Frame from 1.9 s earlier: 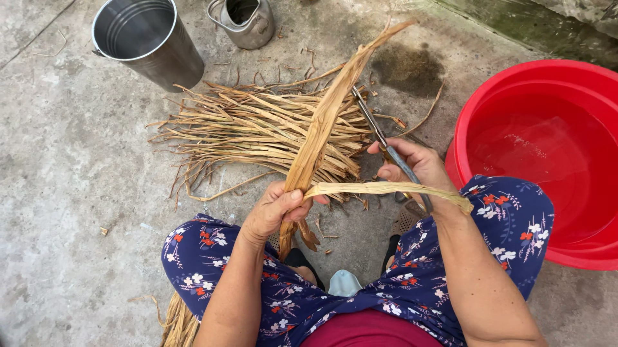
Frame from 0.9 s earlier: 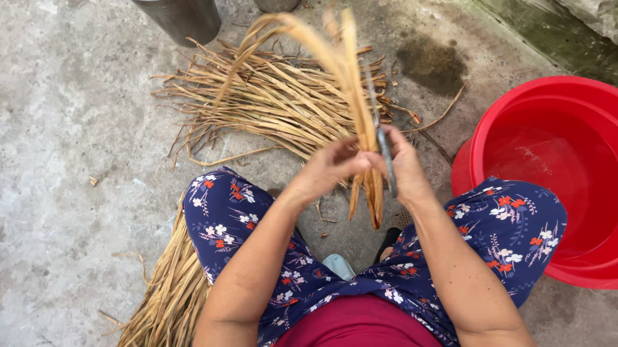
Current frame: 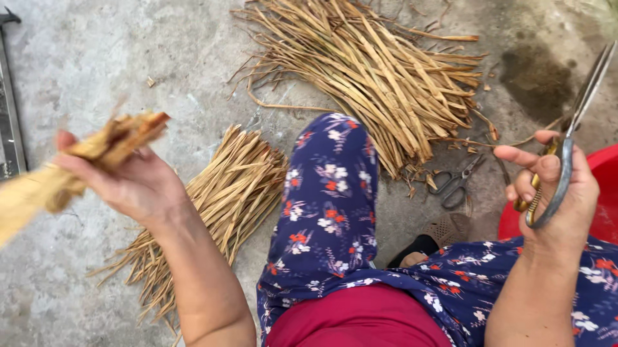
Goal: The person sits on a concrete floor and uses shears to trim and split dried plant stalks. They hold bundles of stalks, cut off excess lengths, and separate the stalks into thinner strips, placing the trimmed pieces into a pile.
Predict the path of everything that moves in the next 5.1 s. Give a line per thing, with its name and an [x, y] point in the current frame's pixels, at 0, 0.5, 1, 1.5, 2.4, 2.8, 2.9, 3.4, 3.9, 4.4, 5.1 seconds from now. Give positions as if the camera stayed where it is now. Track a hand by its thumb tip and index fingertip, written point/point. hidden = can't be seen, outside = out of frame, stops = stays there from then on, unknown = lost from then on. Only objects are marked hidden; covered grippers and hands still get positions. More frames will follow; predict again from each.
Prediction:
large metal shears: [567, 143] [547, 143] [525, 144] [516, 146] [611, 124] [612, 123] [616, 128] outside outside [567, 124] [532, 108]
small bundle of pale split stalks: [58, 178] [221, 187] [221, 185] hidden hidden hidden hidden hidden hidden hidden hidden
handful of brown dried stalks: hidden hidden hidden hidden hidden hidden hidden [358, 99] [376, 69] [441, 80] [469, 142]
pile of trimmed stalk strips: [214, 207] [214, 207] [214, 207] [202, 205] [220, 172] [223, 150] stops
left hand: [70, 158]/[73, 126] [223, 158]/[241, 162] [259, 214]/[212, 173] [258, 203]/[223, 163] [236, 149]/[217, 123] [345, 108]/[352, 98] [360, 105]/[372, 93] [369, 108]/[376, 101] [374, 85]/[379, 74] [442, 96]/[442, 98] [477, 161]/[495, 121]
right hand: [542, 159]/[542, 148] [529, 157]/[523, 151] [513, 154]/[508, 151] [503, 155]/[500, 153] [585, 140]/[584, 119] [592, 139]/[583, 121] [595, 143]/[587, 125] [605, 150]/[591, 132] [606, 137]/[597, 120] [543, 125]/[548, 117] [480, 128]/[533, 86]

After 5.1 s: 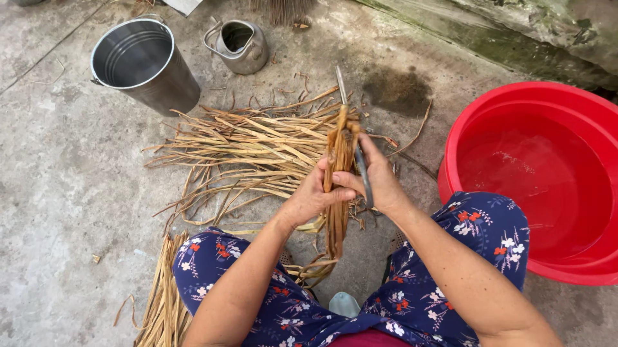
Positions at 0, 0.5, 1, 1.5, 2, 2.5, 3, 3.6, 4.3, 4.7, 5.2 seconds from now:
large metal shears: [355, 143] [376, 130] [387, 127] [374, 156] [357, 174] [345, 178] [345, 177] [374, 165] [339, 183] [343, 179] [345, 181]
handful of brown dried stalks: [337, 183] [331, 183] [328, 189] [304, 183] [311, 188] [307, 190] [315, 190] [314, 190] [310, 188] [315, 191] [319, 191]
left hand: [352, 193]/[350, 157] [343, 181]/[348, 168] [342, 188]/[343, 178] [314, 177]/[313, 167] [327, 183]/[325, 173] [314, 179]/[318, 173] [323, 179]/[327, 170] [323, 178]/[329, 169] [312, 171]/[314, 162] [320, 175]/[322, 163] [325, 177]/[327, 164]
right hand: [334, 173]/[346, 129] [350, 160]/[363, 121] [361, 154]/[373, 120] [358, 178]/[367, 141] [343, 198]/[349, 158] [328, 209]/[343, 161] [326, 208]/[344, 161] [346, 191]/[355, 164] [324, 208]/[338, 175] [325, 202]/[340, 168] [328, 199]/[339, 178]

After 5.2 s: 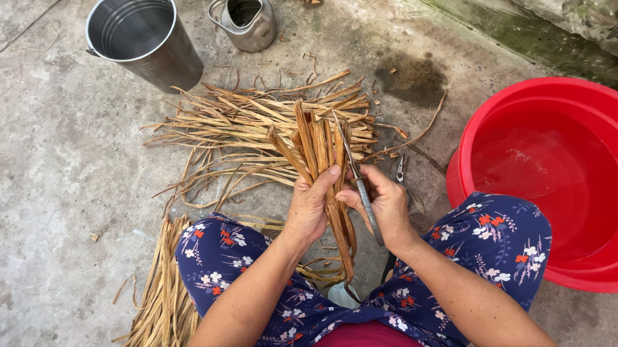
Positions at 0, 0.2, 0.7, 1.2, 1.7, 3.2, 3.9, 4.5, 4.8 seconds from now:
large metal shears: [356, 176] [370, 172] [397, 152] [406, 145] [360, 171] [399, 169] [394, 144] [408, 143] [404, 143]
handful of brown dried stalks: [328, 185] [329, 186] [346, 194] [341, 194] [324, 187] [341, 190] [344, 194] [338, 195] [330, 190]
left hand: [336, 171]/[338, 157] [337, 173]/[341, 160] [357, 182]/[367, 172] [356, 186]/[359, 167] [338, 174]/[332, 161] [358, 182]/[360, 173] [347, 175]/[360, 161] [357, 187]/[354, 173] [350, 180]/[345, 169]
right hand: [338, 194]/[351, 172] [347, 190]/[357, 172] [360, 167]/[379, 144] [371, 164]/[380, 140] [336, 195]/[359, 156] [367, 174]/[381, 151] [366, 163]/[377, 140] [373, 160]/[383, 134] [370, 161]/[381, 135]

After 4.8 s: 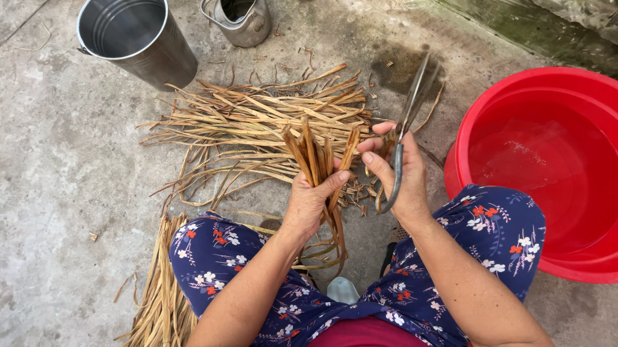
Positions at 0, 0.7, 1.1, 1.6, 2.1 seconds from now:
large metal shears: [399, 137] [372, 152] [349, 163] [345, 163] [374, 165]
left hand: [345, 176]/[340, 165] [334, 166]/[332, 154] [329, 164]/[327, 154] [329, 162]/[326, 153] [343, 172]/[346, 158]
right hand: [365, 156]/[375, 130] [344, 171]/[359, 141] [326, 188]/[345, 153] [325, 186]/[342, 156] [344, 173]/[358, 150]

